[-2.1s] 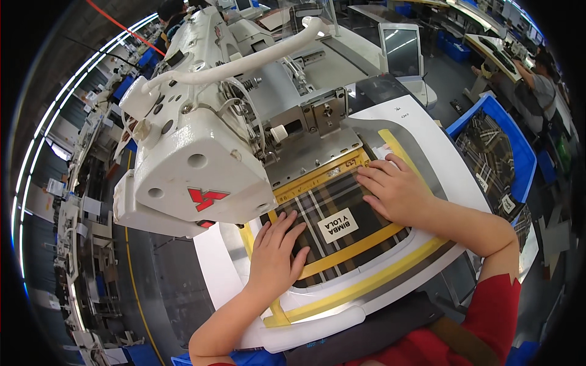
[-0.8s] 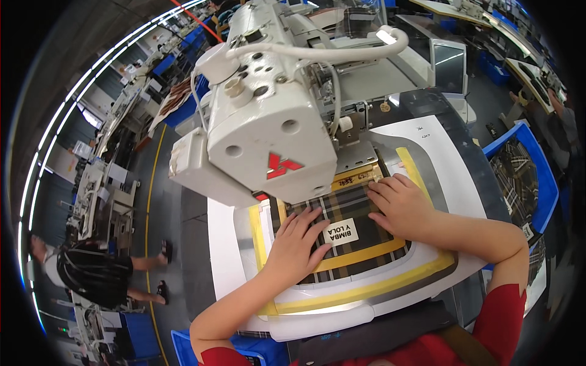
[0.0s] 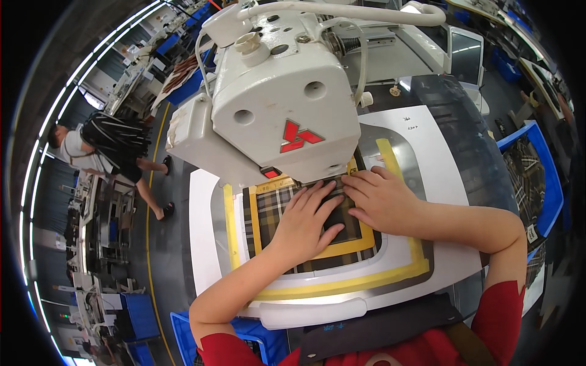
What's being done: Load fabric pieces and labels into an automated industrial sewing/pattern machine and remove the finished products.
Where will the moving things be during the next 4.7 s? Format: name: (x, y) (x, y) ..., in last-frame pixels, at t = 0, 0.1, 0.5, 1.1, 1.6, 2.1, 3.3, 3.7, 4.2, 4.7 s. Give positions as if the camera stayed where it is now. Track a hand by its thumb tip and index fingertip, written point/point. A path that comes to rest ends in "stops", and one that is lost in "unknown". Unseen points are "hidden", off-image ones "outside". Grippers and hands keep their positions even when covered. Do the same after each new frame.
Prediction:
plaid fabric panel with labeled pocket: (307, 224) (306, 224) (303, 222) (304, 216) (307, 216) (305, 215) (318, 247) (313, 243) (311, 241) (340, 231)
left hand: (339, 225)/(339, 196) (341, 224)/(340, 195) (344, 223)/(345, 197) (335, 246)/(343, 229) (337, 257)/(347, 236) (341, 259)/(349, 234) (338, 250)/(329, 225) (338, 260)/(337, 228) (342, 329)/(360, 311) (360, 334)/(384, 316)
right hand: (353, 213)/(347, 189) (355, 213)/(348, 190) (373, 251)/(364, 230) (370, 249)/(362, 233) (369, 251)/(362, 236) (370, 248)/(363, 234) (377, 241)/(369, 229) (378, 244)/(368, 232) (373, 235)/(373, 194) (423, 235)/(417, 189)

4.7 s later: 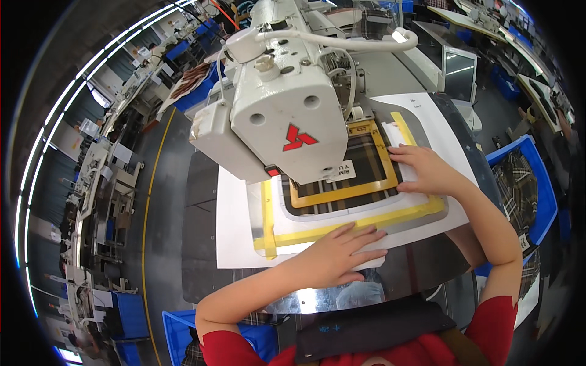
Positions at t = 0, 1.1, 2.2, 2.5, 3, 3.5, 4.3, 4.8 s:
plaid fabric panel with labeled pocket: (341, 171) (387, 155) (200, 353) stops
white reinforcement strip: hidden hidden (331, 247) (369, 238) (372, 220) (345, 194) (357, 165) (366, 147)
left hand: (364, 273)/(383, 252) (395, 227)/(373, 178) (213, 287)/(204, 275) (368, 237)/(374, 206) (365, 233)/(358, 226) (340, 204)/(333, 197) (350, 218)/(347, 185) (348, 218)/(344, 185)
right hand: (402, 189)/(393, 157) (396, 139)/(390, 133) (380, 229)/(377, 225) (397, 230)/(391, 228) (374, 231)/(373, 219) (350, 200)/(355, 192) (373, 170)/(384, 164) (396, 159)/(405, 148)

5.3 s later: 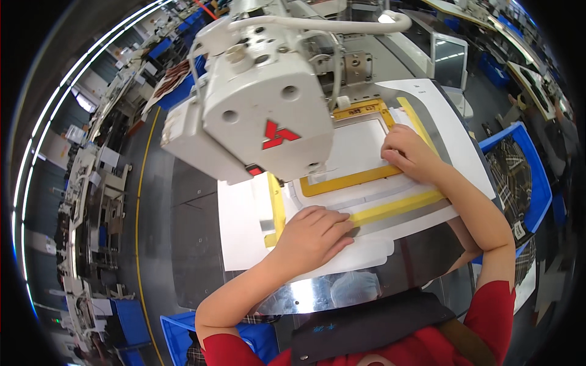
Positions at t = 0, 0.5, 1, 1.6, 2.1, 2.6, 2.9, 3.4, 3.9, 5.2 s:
plain plaid fabric panel: hidden (222, 316) (244, 302) (241, 304) (210, 273) (256, 253) (252, 230) (276, 218) (355, 184) (349, 167)
left hand: (347, 242)/(350, 224) (376, 265)/(375, 235) (260, 286)/(255, 285) (214, 307)/(220, 303) (196, 241)/(204, 240) (255, 205)/(248, 194) (250, 172)/(248, 167) (259, 156)/(255, 134) (275, 148)/(271, 135) unknown
right hand: (382, 157)/(390, 159) (393, 158)/(394, 156) (408, 145)/(407, 145) (399, 154)/(396, 154) (386, 238)/(377, 226) (342, 228)/(332, 222) (297, 227)/(279, 223) (338, 217)/(322, 207) (422, 187)/(413, 181) (387, 108)/(386, 104)

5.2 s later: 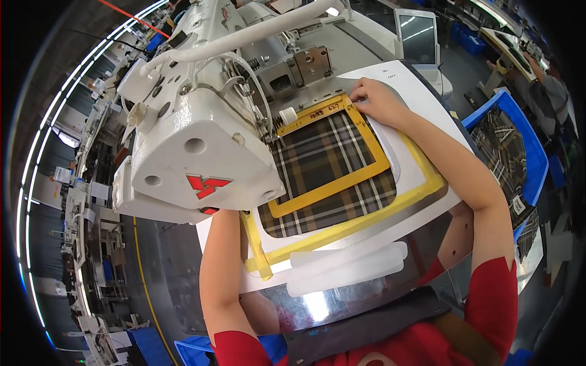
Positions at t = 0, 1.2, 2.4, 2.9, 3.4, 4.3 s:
plain plaid fabric panel: (325, 172) (319, 167) (327, 193) stops
plaid pocket piece with BIMBA Y LOLA label: hidden hidden (491, 148) (404, 148) (311, 159) (321, 155)
right hand: (353, 105)/(352, 100) (385, 211)/(379, 194) (506, 139)/(505, 137) (410, 111)/(406, 105) (297, 138)/(297, 133) (300, 219)/(289, 204)

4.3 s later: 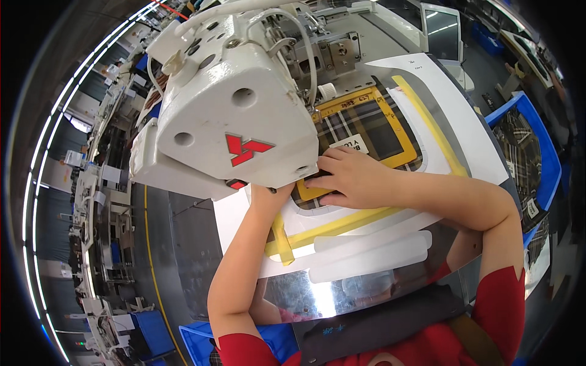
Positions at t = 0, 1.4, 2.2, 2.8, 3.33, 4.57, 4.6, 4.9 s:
plain plaid fabric panel: (362, 174) (362, 174) (348, 196) (346, 183) (355, 182) (359, 180) (359, 181) (354, 181)
plaid pocket piece with BIMBA Y LOLA label: (348, 139) (349, 134) (345, 155) (345, 159) (349, 150) (348, 153) (347, 154) (339, 159)
left hand: (292, 164)/(294, 149) (300, 163)/(305, 141) (282, 165)/(289, 153) (283, 160)/(280, 148) (316, 189)/(313, 162) (326, 179)/(327, 155) (325, 180)/(326, 155) (317, 184)/(318, 159)
right hand: (324, 202)/(314, 187) (331, 184)/(324, 175) (323, 161)/(319, 148) (327, 163)/(316, 148) (386, 141)/(378, 118) (385, 143)/(376, 122) (384, 145)/(375, 123) (378, 151)/(369, 128)

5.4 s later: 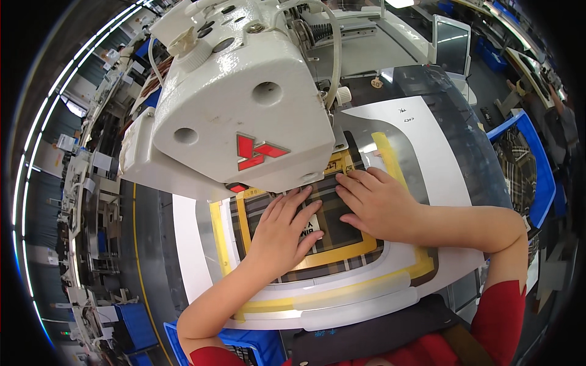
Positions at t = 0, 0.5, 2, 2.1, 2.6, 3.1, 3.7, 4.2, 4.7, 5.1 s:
plain plaid fabric panel: (316, 267) (313, 268) (302, 240) (301, 237) (301, 230) (304, 225) (289, 225) (285, 220) (307, 210) (308, 210)
plaid pocket piece with BIMBA Y LOLA label: (307, 220) (299, 222) (299, 222) (296, 219) (289, 212) (276, 214) (282, 202) (278, 195) (296, 173) (300, 170)
left hand: (319, 233)/(317, 203) (330, 227)/(327, 197) (331, 260)/(338, 237) (333, 259)/(338, 234) (327, 240)/(329, 216) (317, 233)/(310, 205) (340, 274)/(352, 254) (330, 275)/(338, 258) (280, 289)/(284, 277) (270, 286)/(275, 279)
right hand: (346, 218)/(342, 187) (344, 225)/(338, 198) (362, 248)/(352, 237) (361, 245)/(350, 234) (358, 228)/(346, 214) (352, 219)/(342, 204) (342, 208)/(339, 172) (352, 206)/(342, 170) (379, 198)/(371, 164) (379, 179)/(377, 169)

